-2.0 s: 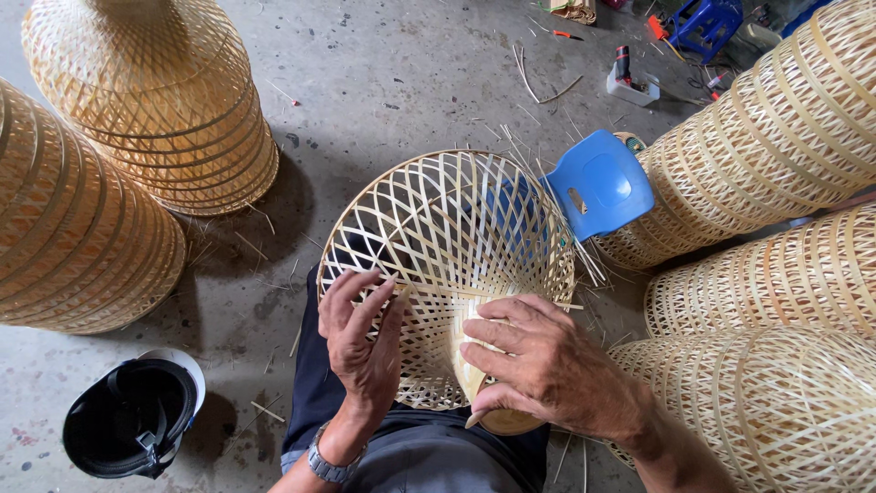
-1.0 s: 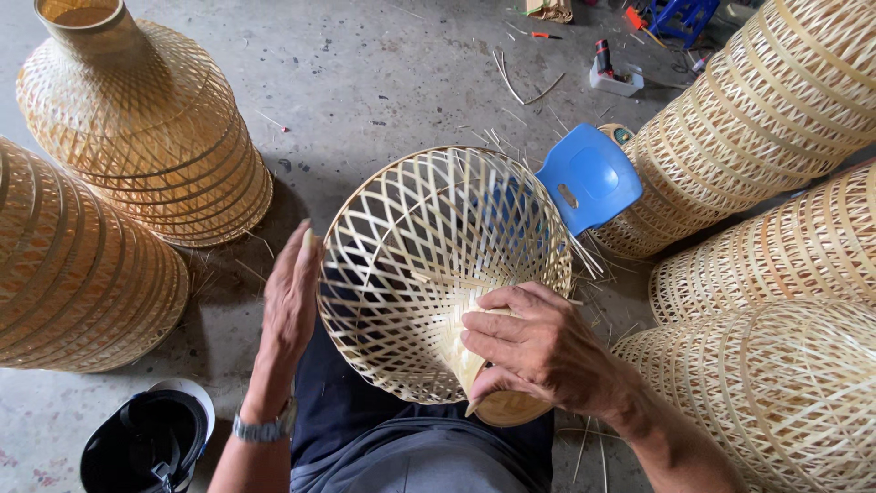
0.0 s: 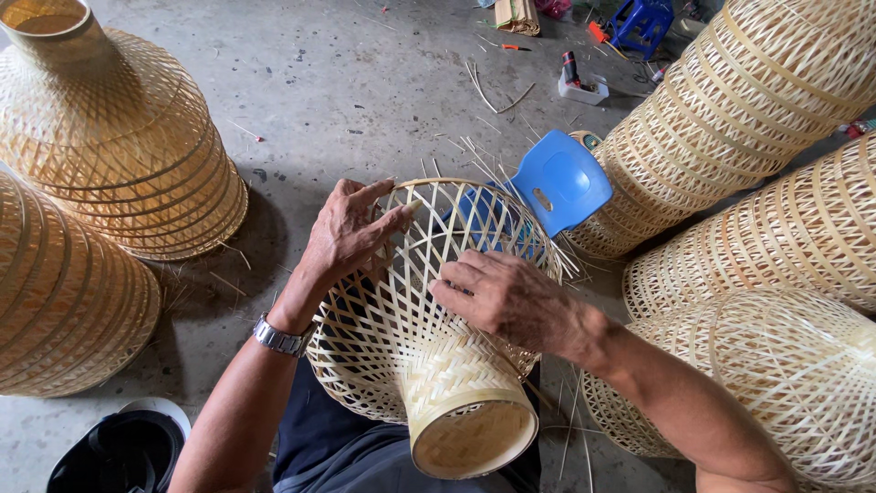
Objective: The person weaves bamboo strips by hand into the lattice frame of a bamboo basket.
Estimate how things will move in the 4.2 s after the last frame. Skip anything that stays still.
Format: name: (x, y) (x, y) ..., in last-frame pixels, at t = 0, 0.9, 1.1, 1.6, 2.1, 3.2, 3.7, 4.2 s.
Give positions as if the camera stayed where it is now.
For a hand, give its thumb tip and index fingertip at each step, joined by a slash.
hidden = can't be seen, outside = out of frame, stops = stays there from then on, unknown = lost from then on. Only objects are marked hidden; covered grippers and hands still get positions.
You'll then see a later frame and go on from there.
left hand: (409, 213)/(386, 185) (412, 218)/(389, 185) (405, 217)/(384, 185) (401, 215)/(378, 183) (416, 280)/(422, 257) (423, 327)/(429, 281) (434, 322)/(426, 280) (425, 314)/(423, 275)
right hand: (458, 290)/(443, 281) (459, 273)/(489, 257) (553, 173)/(555, 157) (450, 316)/(448, 306) (448, 336)/(444, 309) (459, 337)/(454, 320) (461, 337)/(452, 317) (459, 322)/(462, 303)

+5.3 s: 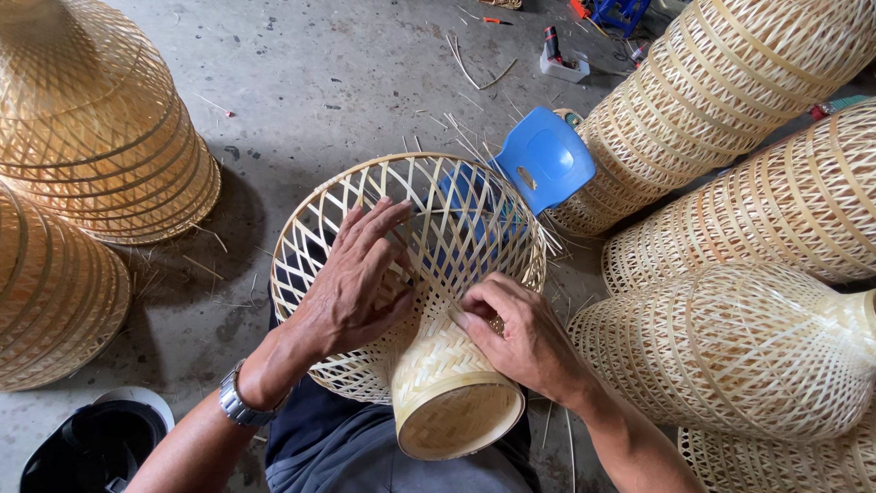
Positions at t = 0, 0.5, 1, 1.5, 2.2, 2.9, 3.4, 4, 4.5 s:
left hand: (410, 296)/(402, 259) (407, 330)/(417, 297) (400, 333)/(421, 295) (397, 337)/(421, 309) (400, 336)/(421, 314) (396, 331)/(420, 308) (397, 339)/(427, 316) (404, 363)/(431, 319) (402, 365)/(431, 317)
right hand: (459, 321)/(468, 310) (461, 331)/(477, 329) (459, 337)/(454, 324) (457, 336)/(455, 324) (455, 336)/(453, 325) (457, 332)/(452, 329) (454, 331)/(447, 320) stops

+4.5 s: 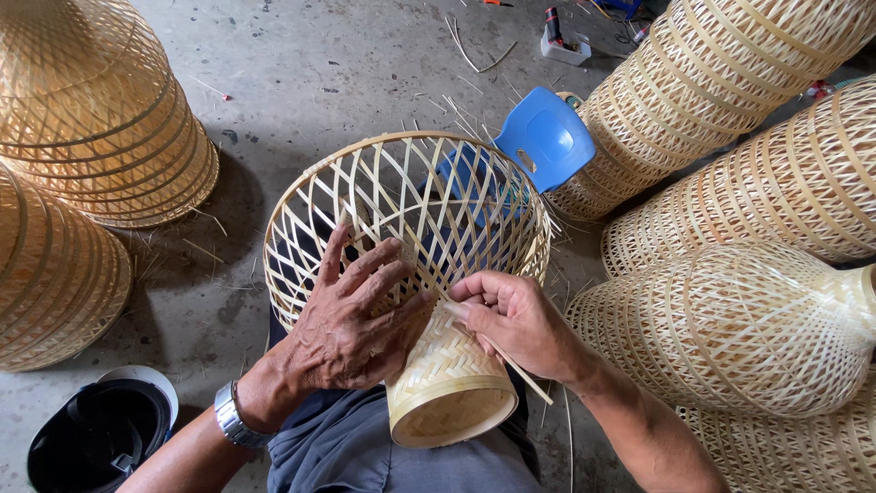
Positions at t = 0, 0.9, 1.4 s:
right hand: (459, 310)/(448, 303) (448, 323)/(447, 310) (449, 326)/(446, 312)

